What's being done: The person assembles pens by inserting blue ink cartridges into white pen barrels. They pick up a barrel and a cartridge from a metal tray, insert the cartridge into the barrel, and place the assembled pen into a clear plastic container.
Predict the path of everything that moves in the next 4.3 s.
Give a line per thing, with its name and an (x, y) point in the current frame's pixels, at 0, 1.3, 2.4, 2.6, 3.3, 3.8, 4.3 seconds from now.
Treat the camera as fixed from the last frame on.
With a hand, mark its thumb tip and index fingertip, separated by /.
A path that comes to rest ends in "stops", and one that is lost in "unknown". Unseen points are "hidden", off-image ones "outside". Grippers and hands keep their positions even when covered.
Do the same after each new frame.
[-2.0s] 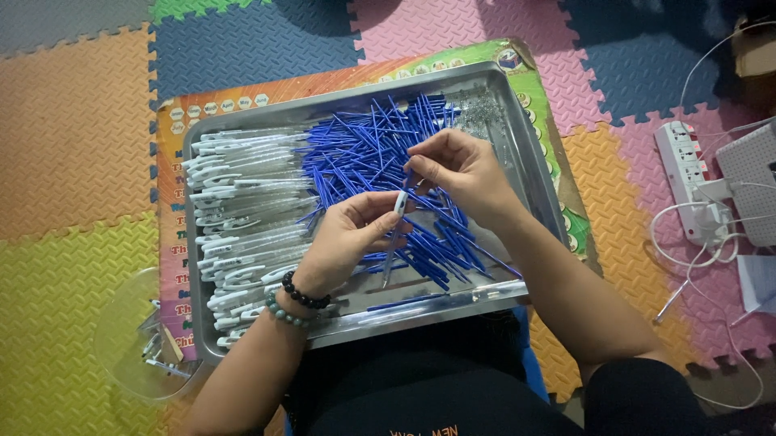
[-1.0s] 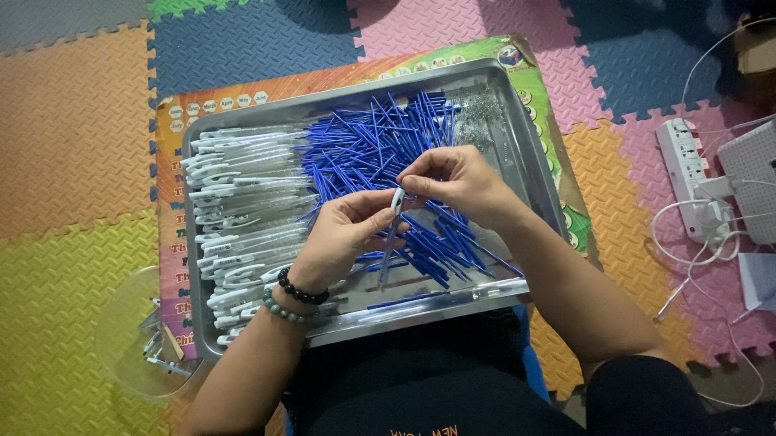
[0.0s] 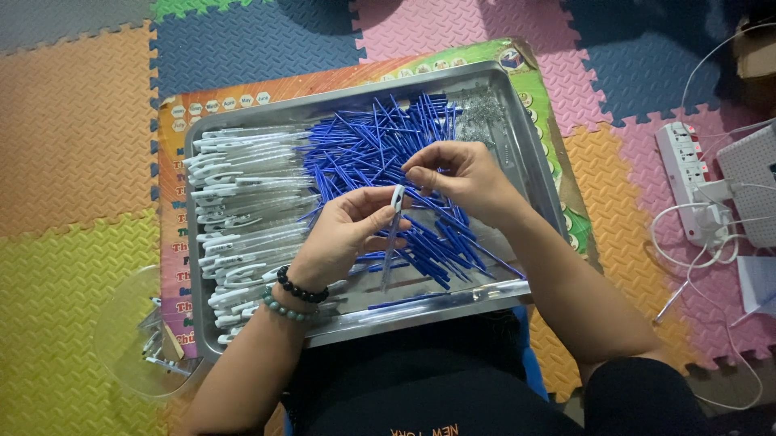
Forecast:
white pen barrel: (392, 235) (389, 233) (45, 319) (65, 344) hidden hidden hidden
white pen barrel: hidden hidden hidden hidden hidden (259, 252) (271, 230)
left hand: (395, 209)/(402, 189) (390, 204)/(389, 175) outside (47, 328)/(31, 326) (230, 262)/(240, 251) (229, 272)/(239, 259) (263, 232)/(236, 188)
right hand: (404, 173)/(405, 169) (425, 151)/(427, 147) (455, 175)/(469, 171) (462, 177)/(469, 168) (466, 182)/(458, 159) (463, 161)/(452, 152) (444, 161)/(441, 148)

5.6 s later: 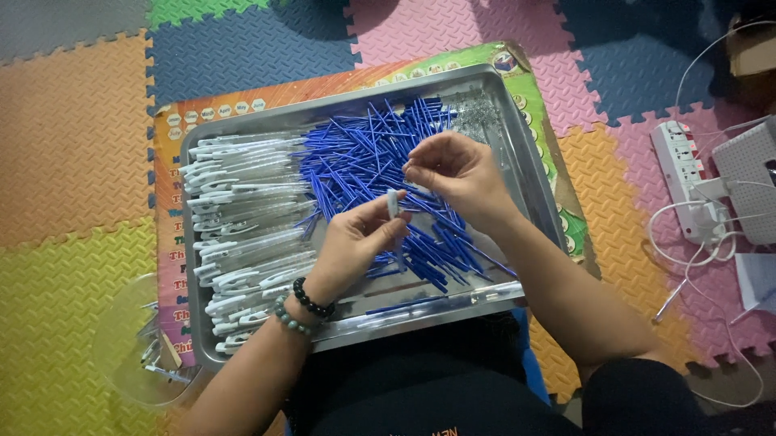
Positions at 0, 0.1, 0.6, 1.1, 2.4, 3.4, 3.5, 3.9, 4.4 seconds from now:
white pen barrel: (396, 228) (398, 229) (392, 233) (382, 224) (388, 235) (387, 239) stops
left hand: (408, 224)/(405, 191) (411, 231)/(410, 197) (405, 232)/(401, 191) (381, 207)/(378, 170) (392, 224)/(390, 179) (392, 224)/(395, 191) (393, 225)/(396, 192) (395, 229)/(401, 197) (397, 225)/(403, 195)
right hand: (402, 175)/(409, 154) (398, 181)/(404, 166) (400, 186)/(398, 184) (433, 192)/(434, 186) (413, 181)/(415, 176) (424, 168)/(420, 162) (423, 170)/(420, 166) (423, 174)/(419, 169) (412, 176)/(412, 163)

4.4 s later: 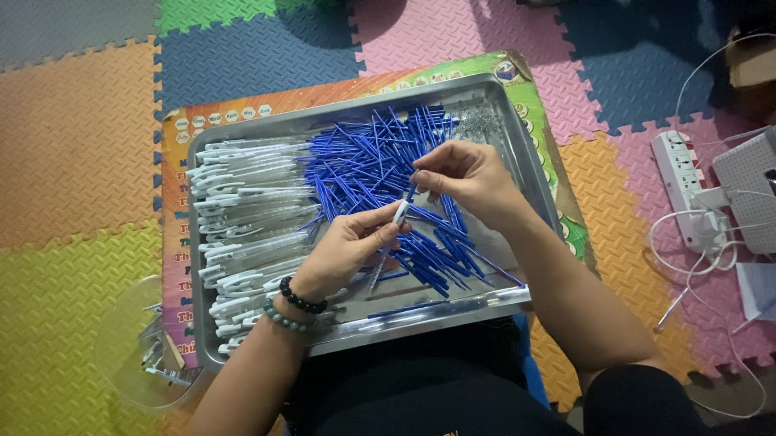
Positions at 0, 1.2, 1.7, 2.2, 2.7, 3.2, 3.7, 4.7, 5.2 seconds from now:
white pen barrel: (387, 243) (394, 230) (395, 231) (395, 234) (396, 228) (123, 217) (125, 326) hidden hidden
white pen barrel: hidden hidden hidden hidden hidden hidden hidden (266, 247) (317, 217)
left hand: (400, 229)/(406, 199) (398, 237)/(406, 204) (402, 240)/(409, 207) (401, 239)/(409, 208) (401, 237)/(410, 206) (190, 240)/(159, 225) (131, 331)/(105, 334) (228, 267)/(243, 248) (308, 230)/(308, 197)
right hand: (415, 180)/(415, 168) (415, 173)/(412, 178) (414, 178)/(416, 184) (413, 180)/(418, 188) (418, 177)/(415, 175) (462, 174)/(467, 174) (461, 188)/(468, 191) (450, 170)/(448, 162) (428, 177)/(430, 168)

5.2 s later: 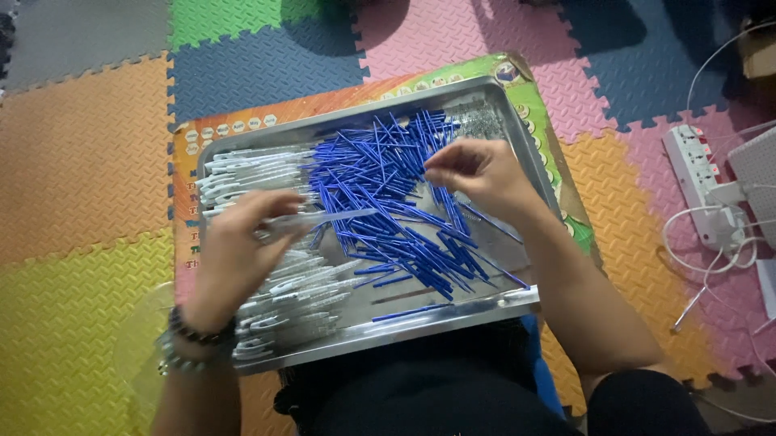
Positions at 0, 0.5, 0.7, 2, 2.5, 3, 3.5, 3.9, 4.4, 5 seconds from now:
white pen barrel: (318, 219) (385, 226) (395, 236) (382, 229) (383, 230) (384, 233) (385, 235) (388, 236) (403, 249) (401, 250)
thin blue ink cartridge: hidden hidden hidden hidden hidden hidden hidden (456, 203) (433, 157) (416, 178)
left hand: (309, 232)/(308, 200) (384, 210)/(381, 187) (403, 230)/(399, 203) (381, 209)/(377, 175) (387, 216)/(379, 176) (387, 218)/(381, 177) (387, 218)/(381, 178) (388, 217)/(388, 188) (407, 236)/(415, 203) (407, 238)/(417, 205)
right hand: (426, 177)/(427, 169) (412, 185)/(414, 171) (404, 192)/(408, 179) (473, 213)/(481, 206) (468, 218)/(476, 214) (476, 221)/(480, 215) (469, 223)/(476, 220) (463, 230)/(448, 207) (439, 145)/(452, 102) (417, 176)/(420, 134)

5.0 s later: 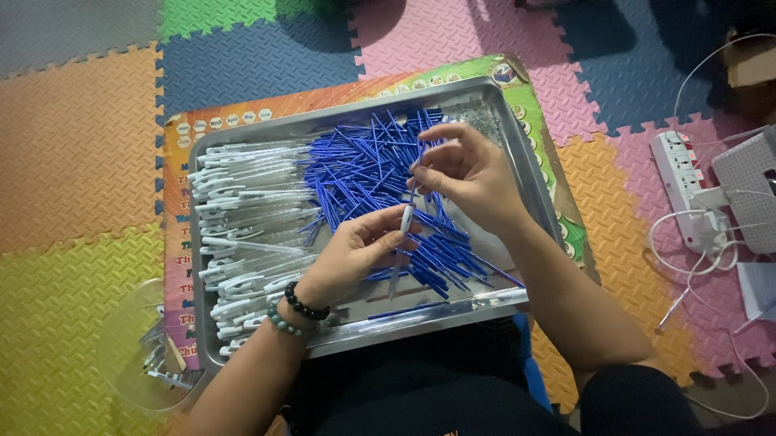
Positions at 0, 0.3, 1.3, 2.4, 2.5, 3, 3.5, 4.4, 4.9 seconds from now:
white pen barrel: (399, 249) (396, 244) (378, 227) (390, 251) stops
thin blue ink cartridge: (416, 177) (404, 198) hidden hidden hidden hidden hidden hidden hidden
left hand: (405, 237)/(415, 204) (399, 231)/(410, 198) (371, 208)/(369, 172) (399, 239)/(411, 208) (399, 240)/(411, 208) (400, 238)/(410, 208) stops
right hand: (417, 175)/(421, 133) (403, 189)/(402, 177) (438, 218)/(440, 216) (417, 204)/(412, 203) (417, 206)/(412, 205) (415, 176)/(419, 168) (411, 184)/(410, 181) (400, 201)/(405, 202) (401, 201)/(402, 202)

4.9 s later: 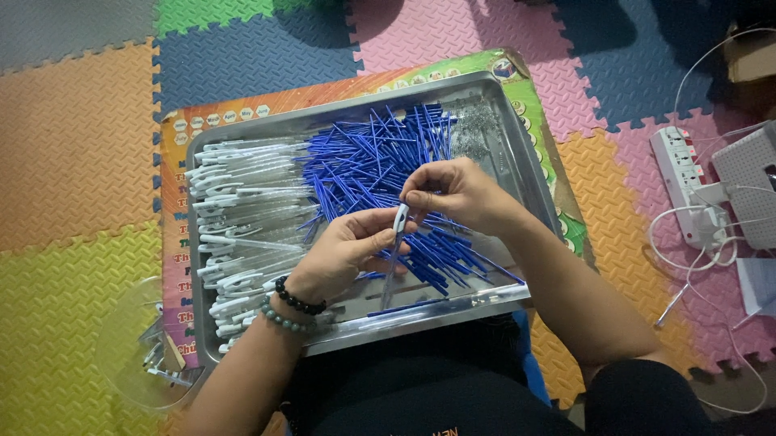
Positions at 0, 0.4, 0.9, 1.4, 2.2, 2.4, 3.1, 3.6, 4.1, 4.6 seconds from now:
white pen barrel: (393, 252) (393, 252) (391, 250) (390, 250) (384, 241) (330, 225) (115, 353) hidden hidden hidden
white pen barrel: (247, 243) (247, 243) (247, 243) (247, 243) (247, 243) (247, 243) (247, 243) (247, 243) (256, 233) (388, 225)
left hand: (397, 232)/(409, 210) (397, 232)/(408, 210) (391, 228)/(402, 197) (391, 228)/(403, 204) (380, 219)/(388, 192) (328, 222)/(317, 158) (100, 337)/(66, 335) (193, 263)/(215, 235) (231, 252)/(218, 232) (388, 212)/(391, 188)
right hand: (400, 199)/(401, 200) (399, 198)/(402, 200) (410, 179)/(405, 179) (397, 195)/(397, 199) (418, 166)/(410, 158) (434, 164)/(429, 154) (455, 195)/(461, 193) (451, 171)/(439, 154) (444, 166)/(439, 155) (410, 170)/(418, 155)

